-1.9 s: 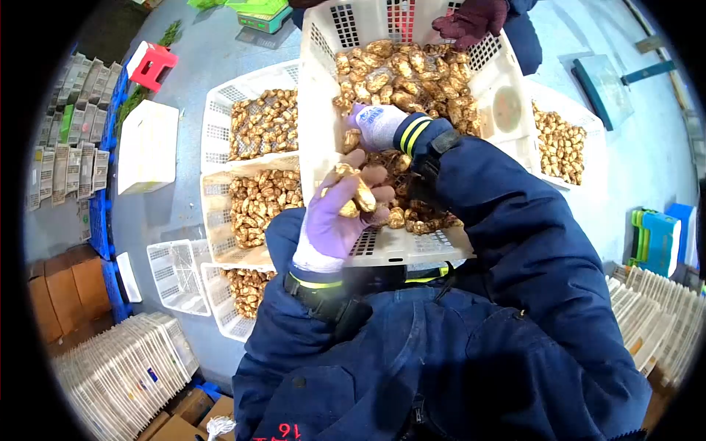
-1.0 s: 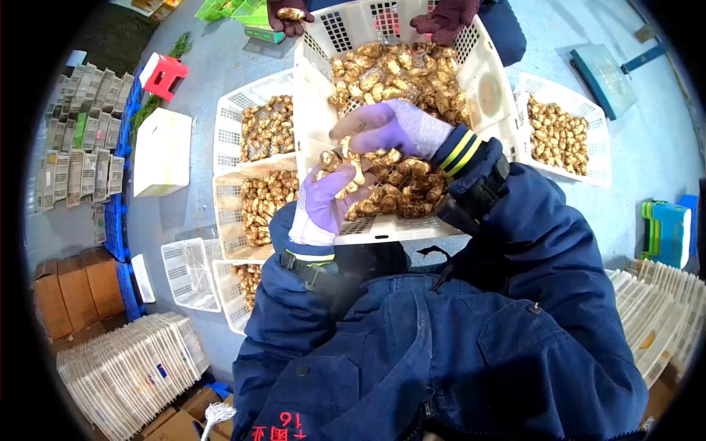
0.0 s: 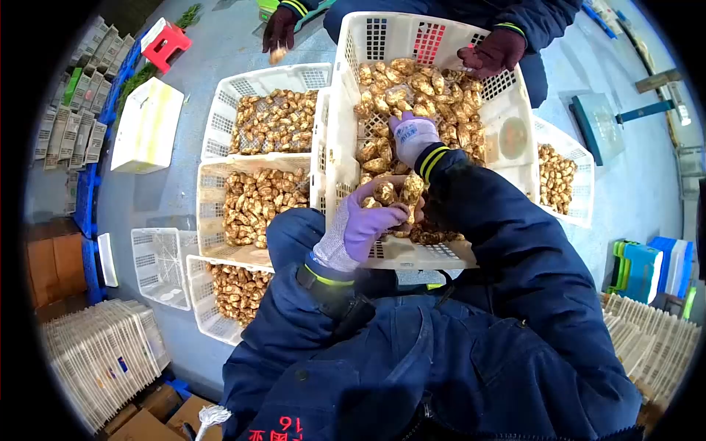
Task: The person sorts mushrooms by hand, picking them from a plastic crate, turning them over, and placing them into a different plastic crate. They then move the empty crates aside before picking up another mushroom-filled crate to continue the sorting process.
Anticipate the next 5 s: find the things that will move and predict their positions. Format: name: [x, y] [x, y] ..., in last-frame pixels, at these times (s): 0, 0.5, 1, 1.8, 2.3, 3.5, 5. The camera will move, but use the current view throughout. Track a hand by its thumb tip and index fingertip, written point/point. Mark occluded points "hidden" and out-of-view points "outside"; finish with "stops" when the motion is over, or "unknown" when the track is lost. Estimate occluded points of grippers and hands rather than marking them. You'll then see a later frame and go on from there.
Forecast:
handful of mushrooms: [395, 196] [377, 181] [388, 183] [333, 209] hidden [222, 264] hidden
left hand: [402, 215]/[404, 181] [381, 192]/[372, 160] [378, 187]/[388, 155] [351, 209]/[346, 179] [245, 256]/[242, 220] [195, 266]/[206, 254] [175, 273]/[178, 264]
right hand: [401, 139]/[395, 122] [428, 155]/[407, 120] [411, 164]/[404, 158] [399, 159]/[388, 147] [337, 190]/[337, 154] [314, 258]/[292, 228] [364, 261]/[380, 240]

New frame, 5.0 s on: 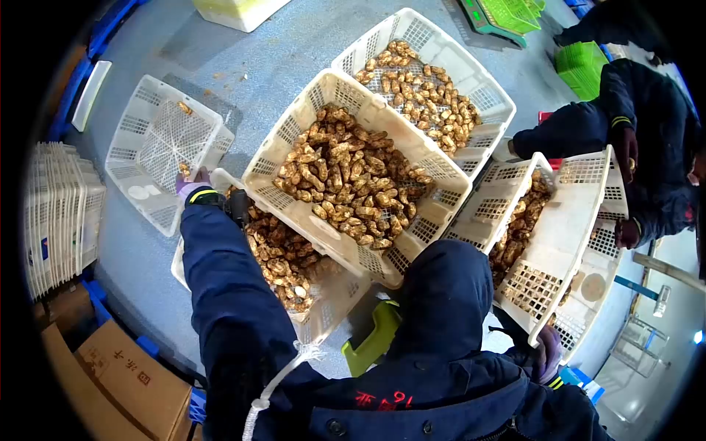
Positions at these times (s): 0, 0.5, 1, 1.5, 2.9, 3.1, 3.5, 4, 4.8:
empty white plastic crate: [168, 149] [151, 125] [288, 114] [363, 161] hidden hidden hidden hidden [608, 369]
left hand: [175, 174]/[184, 164] [152, 185]/[158, 185] [203, 218]/[205, 208] [237, 225]/[216, 208] [567, 277]/[582, 265] [580, 259]/[590, 242] [595, 298]/[599, 277] [604, 280]/[600, 265] [612, 294]/[604, 294]
right hand: [538, 346]/[539, 329] [539, 346]/[539, 330] [548, 357]/[556, 339] [577, 364]/[587, 355] [601, 315]/[604, 307] [600, 317]/[604, 313] [601, 312]/[603, 303] stops

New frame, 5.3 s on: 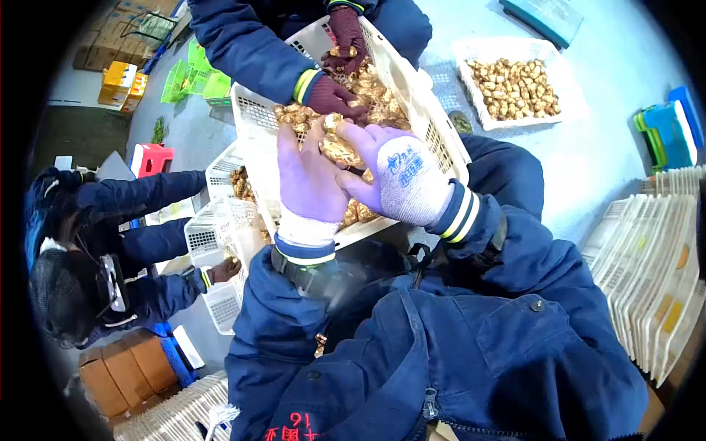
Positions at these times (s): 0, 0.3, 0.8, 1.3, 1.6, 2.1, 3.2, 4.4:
plump brown mushroom: [340, 147] [353, 148] [376, 139] [376, 139] [516, 38] hidden hidden hidden
left hand: [279, 132]/[326, 117] [303, 130]/[338, 123] [342, 149]/[352, 134] [344, 152]/[341, 131] [331, 150]/[330, 140] [333, 159]/[335, 138] [321, 146]/[334, 132] [350, 200]/[356, 201]
right hand: [349, 175]/[348, 129] [370, 161]/[360, 142] [392, 150]/[379, 129] [398, 147]/[386, 130] [524, 57]/[502, 47] [472, 67]/[464, 59] [461, 67]/[453, 60] [463, 69]/[454, 61]

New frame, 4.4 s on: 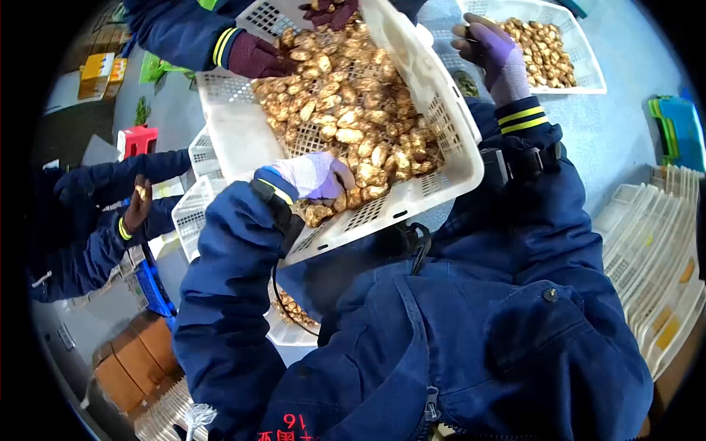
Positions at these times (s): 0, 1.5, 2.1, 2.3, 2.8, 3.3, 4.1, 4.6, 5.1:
small bunch of mushrooms: hidden [341, 144] [312, 137] [302, 135] [277, 131] [246, 190] [213, 278] [257, 251] [248, 279]
left hand: [336, 186]/[344, 185] [348, 143]/[336, 145] [289, 114]/[297, 117] [321, 125]/[318, 110] [287, 106]/[294, 93] [336, 145]/[335, 125] [185, 281]/[188, 268] [225, 257]/[228, 249] [240, 321]/[238, 329]
right hand: [478, 28]/[465, 18] [480, 27]/[466, 17] [476, 25]/[463, 16] [476, 26]/[463, 16] [477, 25]/[463, 16] [476, 25]/[463, 18] [490, 42]/[477, 27] [502, 61]/[490, 43] [451, 46]/[442, 24]

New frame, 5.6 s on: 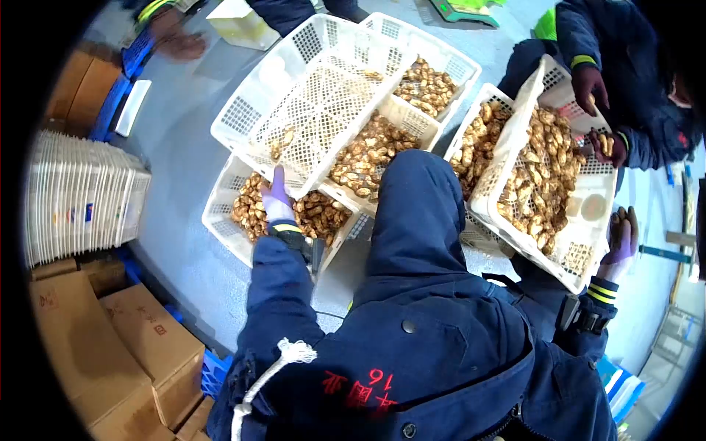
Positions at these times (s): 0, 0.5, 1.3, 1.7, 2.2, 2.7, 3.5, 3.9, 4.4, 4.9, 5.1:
empty white plastic crate: [312, 101] [312, 106] [271, 69] [302, 81] [316, 73] [285, 92] [166, 197] [155, 255] [218, 268] stops
left hand: [279, 173]/[275, 178] [266, 190]/[266, 195] [235, 151]/[235, 151] [262, 177]/[256, 171] [286, 174]/[284, 166] [291, 213]/[295, 200] [259, 229]/[266, 221] [202, 286]/[206, 281] [315, 184]/[305, 189] [340, 188]/[333, 189] [337, 197]/[330, 194]
right hand: [629, 224]/[629, 209] [622, 201]/[622, 183] [614, 205]/[615, 190] [615, 200]/[615, 184] [619, 201]/[619, 184] [616, 190]/[616, 170] [620, 200]/[621, 177] [612, 198]/[613, 180] [606, 227]/[615, 215] [593, 241]/[603, 236] [595, 236]/[604, 233]

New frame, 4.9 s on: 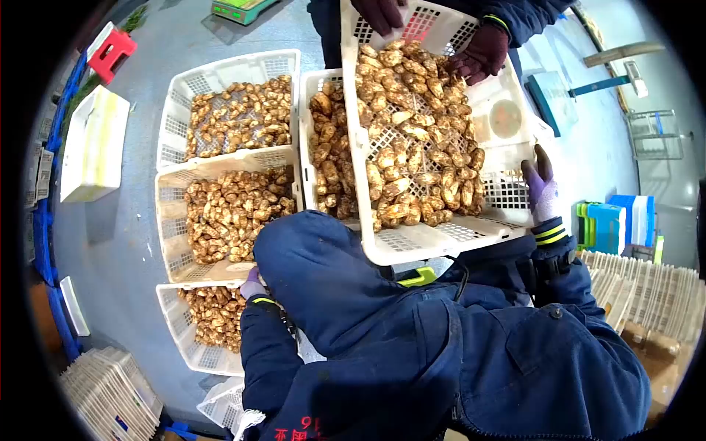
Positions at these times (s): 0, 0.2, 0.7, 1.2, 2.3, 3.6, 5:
left hand: [257, 268]/[253, 270] [260, 278]/[253, 277] [192, 170]/[192, 172] [423, 135]/[428, 127] [466, 201]/[466, 191] [273, 243]/[246, 213] [452, 189]/[454, 186]
right hand: [525, 163]/[534, 146] [524, 158]/[533, 142] [567, 127]/[557, 117] [550, 135]/[545, 125] [548, 133]/[540, 124] [547, 141]/[540, 132] [550, 138]/[543, 131]

